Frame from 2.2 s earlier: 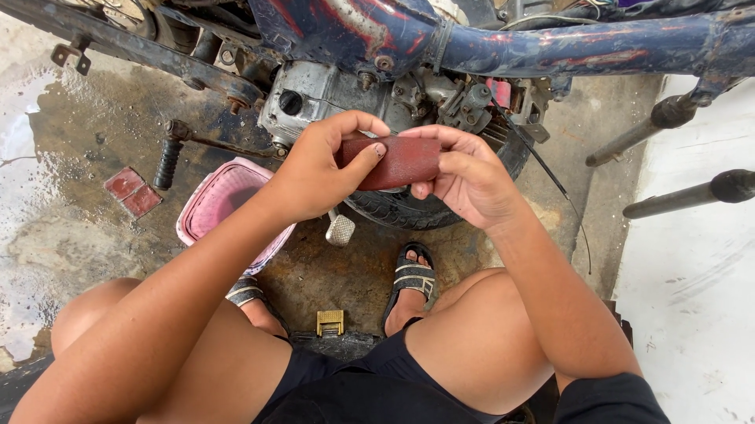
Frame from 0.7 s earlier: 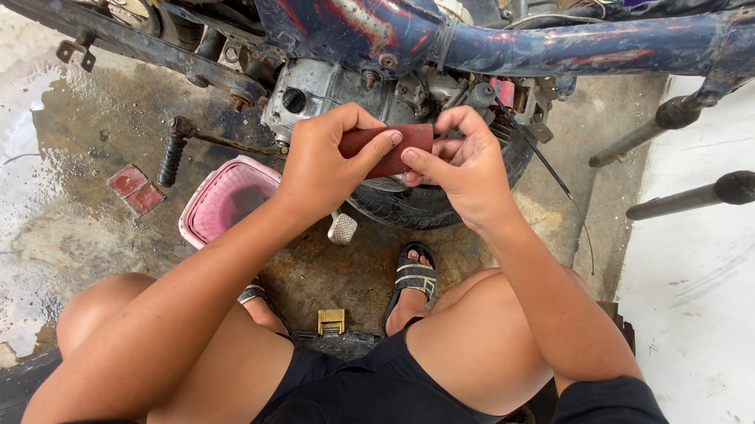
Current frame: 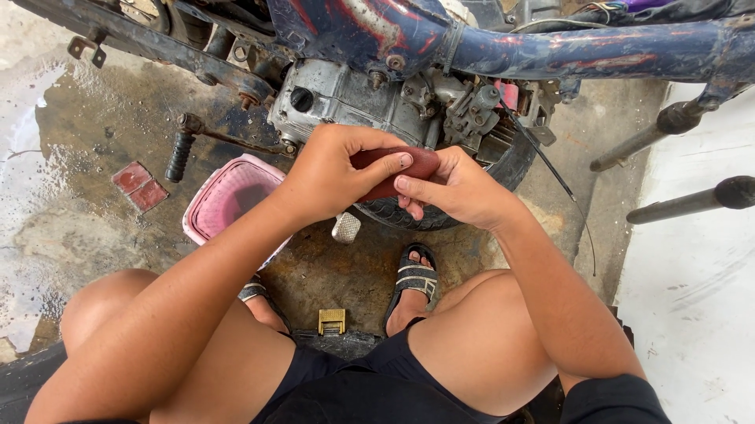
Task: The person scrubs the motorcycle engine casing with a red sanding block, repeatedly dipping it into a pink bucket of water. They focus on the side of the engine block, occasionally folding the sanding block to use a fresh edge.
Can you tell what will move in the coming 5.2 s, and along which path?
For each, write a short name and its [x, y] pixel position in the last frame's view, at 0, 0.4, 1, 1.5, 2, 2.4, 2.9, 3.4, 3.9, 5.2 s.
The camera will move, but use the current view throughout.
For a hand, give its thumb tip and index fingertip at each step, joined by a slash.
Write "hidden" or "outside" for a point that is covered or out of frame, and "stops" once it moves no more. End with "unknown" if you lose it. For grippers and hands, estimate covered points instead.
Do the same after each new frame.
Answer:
folded red sandpaper: [395, 170] [399, 158] [400, 160] [383, 179] [383, 180] [401, 187] [420, 157] [413, 160] [412, 146] [406, 123]
left hand: [405, 151]/[414, 146] [397, 141]/[399, 149] [397, 138]/[395, 148] [400, 128]/[403, 138] [405, 131]/[410, 138] [402, 163]/[394, 163] [408, 157]/[399, 173] [403, 146]/[396, 148] [397, 128]/[391, 127] [395, 116]/[391, 120]
right hand: [396, 185]/[396, 194] [399, 165]/[404, 168] [415, 149]/[444, 129] [412, 154]/[405, 159] [414, 152]/[417, 144] [412, 150]/[424, 142] [429, 162]/[442, 168] [403, 184]/[410, 140] [414, 154]/[409, 117] [416, 132]/[404, 103]

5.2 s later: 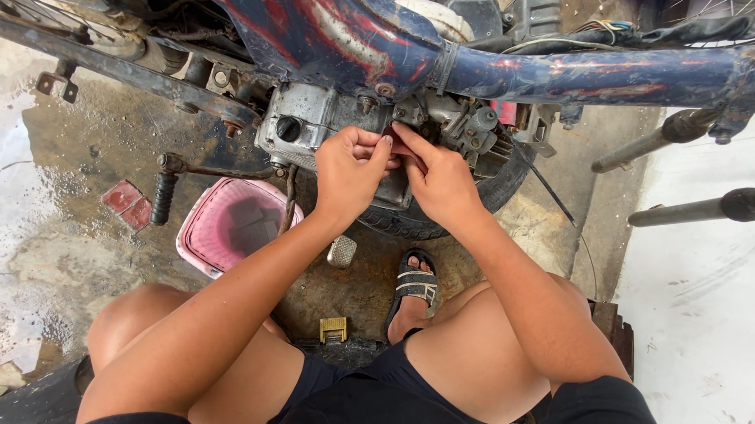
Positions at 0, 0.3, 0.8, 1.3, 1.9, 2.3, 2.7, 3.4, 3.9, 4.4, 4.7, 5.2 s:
right hand: [409, 155]/[395, 124] [410, 157]/[395, 125] [415, 152]/[394, 125] [415, 168]/[404, 132] [414, 158]/[399, 127] [411, 153]/[396, 127] [415, 159]/[400, 129] [407, 151]/[391, 124] [410, 153]/[394, 124] [404, 154]/[390, 123] [416, 166]/[402, 131] [420, 166]/[405, 129]

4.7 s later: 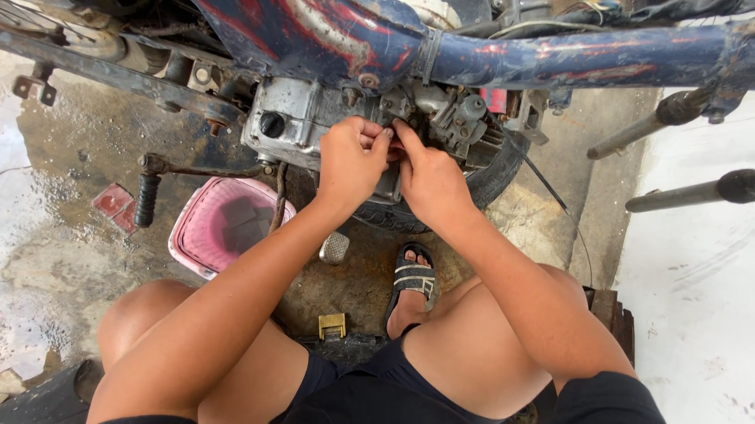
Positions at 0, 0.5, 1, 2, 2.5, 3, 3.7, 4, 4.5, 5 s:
folded red sandpaper: [395, 143] [398, 144] [400, 146] [394, 141] [392, 144] [393, 149] [392, 152] [386, 164] [387, 161] [383, 145]
left hand: [387, 131]/[385, 137] [390, 130]/[386, 137] [390, 132]/[385, 137] [388, 128]/[384, 134] [383, 131]/[380, 135] [384, 136]/[380, 141] [381, 137]/[380, 140] [379, 155]/[375, 155] [382, 158]/[379, 160] [345, 157]/[348, 151]
right hand: [408, 157]/[393, 122] [412, 157]/[396, 120] [412, 158]/[395, 122] [408, 156]/[392, 120] [401, 155]/[387, 126] [407, 164]/[392, 126] [397, 169]/[389, 129] [392, 176]/[389, 138] [402, 169]/[389, 142] [403, 157]/[384, 137]

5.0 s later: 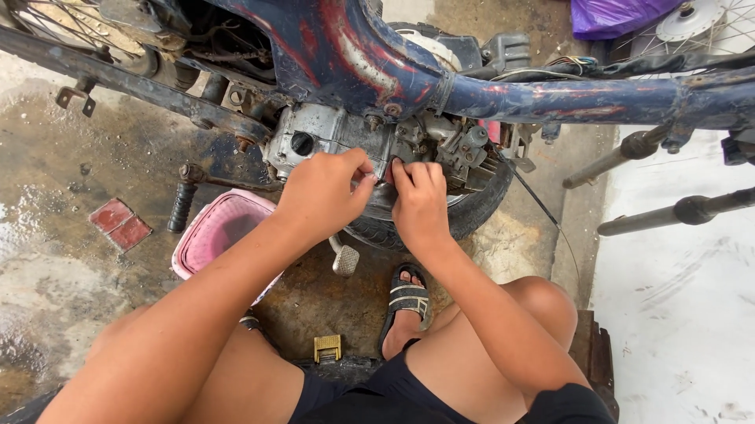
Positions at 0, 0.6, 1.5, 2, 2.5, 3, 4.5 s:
folded red sandpaper: [392, 172] [388, 172] hidden hidden [392, 172] [387, 175] [397, 157]
left hand: [364, 179]/[366, 174] [341, 186]/[343, 185] [373, 154]/[365, 149] stops
right hand: [410, 183]/[393, 164] [406, 181]/[393, 161] [403, 165]/[398, 148] [396, 181]/[394, 156] [396, 184]/[391, 165] [393, 187]/[391, 167] [396, 178]/[394, 152]

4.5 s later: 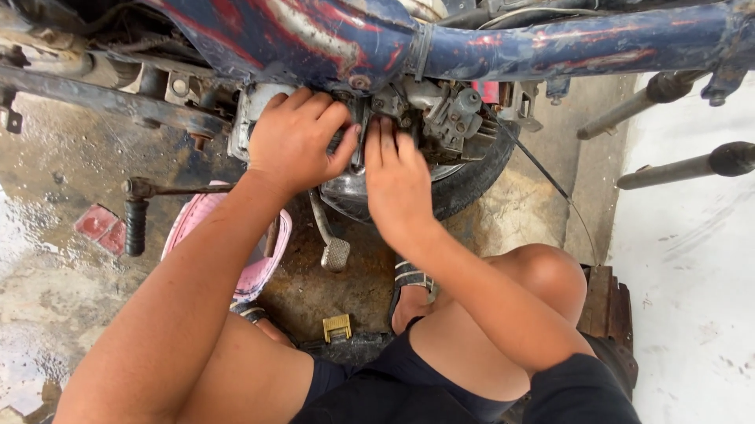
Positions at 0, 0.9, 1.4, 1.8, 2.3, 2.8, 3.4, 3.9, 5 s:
folded red sandpaper: [377, 130] [402, 170] hidden hidden hidden hidden hidden hidden hidden
left hand: [352, 125]/[337, 124] [350, 125]/[335, 122] [350, 128]/[338, 123] [356, 126]/[342, 125] [359, 123]/[349, 115] [359, 123]/[350, 115] [361, 127]/[348, 117] [359, 125]/[346, 118] [355, 123]/[342, 123]
right hand: [379, 153]/[373, 124] [367, 177]/[363, 146] [372, 162]/[367, 133] [374, 159]/[368, 131] [385, 164]/[375, 132] [388, 169]/[375, 137] [388, 153]/[377, 122] [384, 160]/[378, 129] [386, 154]/[382, 123]

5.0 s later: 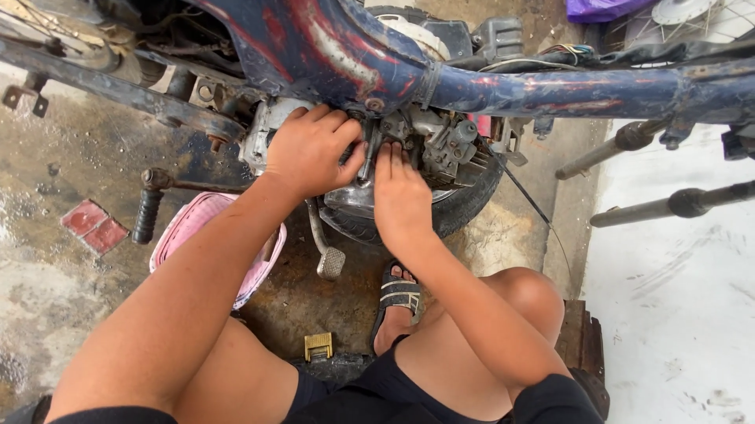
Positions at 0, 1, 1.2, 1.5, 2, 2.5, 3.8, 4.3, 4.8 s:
folded red sandpaper: hidden [389, 154] [389, 153] [388, 151] [384, 149] hidden [400, 187] [377, 172] [396, 170]
right hand: [386, 174]/[385, 146] [385, 173]/[385, 147] [379, 179]/[382, 156] [376, 171]/[384, 145] [378, 169]/[379, 140] [378, 166]/[378, 141] [415, 191]/[399, 161] [370, 188]/[378, 161] [405, 179]/[395, 149]

